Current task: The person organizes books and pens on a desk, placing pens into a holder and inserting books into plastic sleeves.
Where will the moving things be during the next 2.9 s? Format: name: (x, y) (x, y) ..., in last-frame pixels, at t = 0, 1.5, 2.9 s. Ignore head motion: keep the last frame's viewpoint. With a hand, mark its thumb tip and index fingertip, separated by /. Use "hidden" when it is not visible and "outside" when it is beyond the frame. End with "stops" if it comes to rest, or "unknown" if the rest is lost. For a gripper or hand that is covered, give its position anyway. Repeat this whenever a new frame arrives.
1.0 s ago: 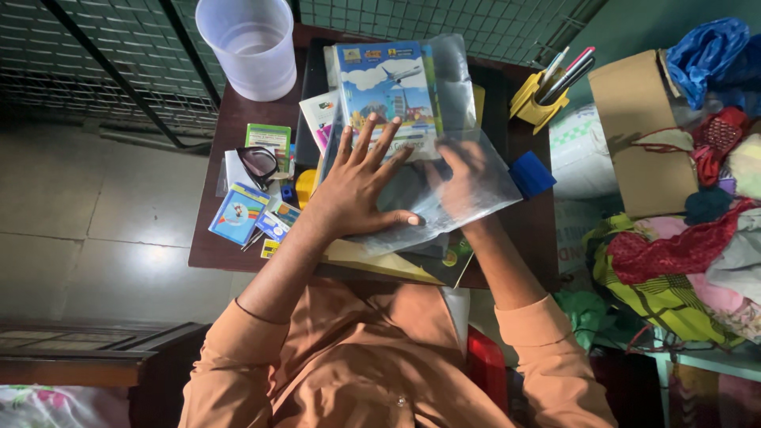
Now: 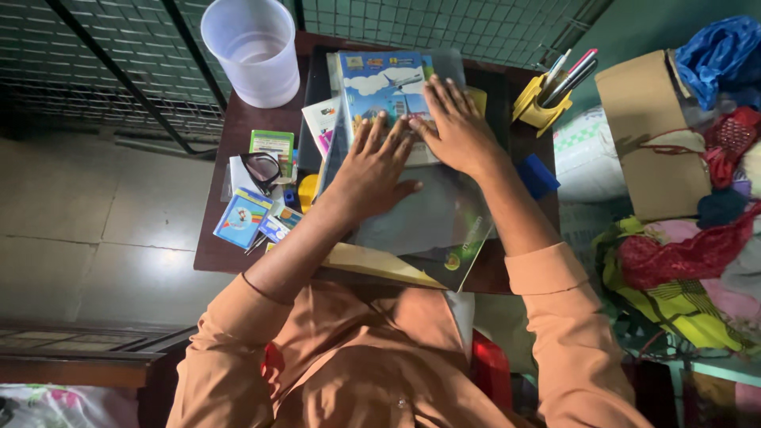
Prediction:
clear plastic sleeve: (407, 152) (417, 125) (412, 114)
left hand: (420, 186)/(410, 129) (358, 134)/(365, 142) (396, 145)/(387, 110)
right hand: (415, 122)/(429, 80) (512, 110)/(449, 144) (451, 126)/(446, 91)

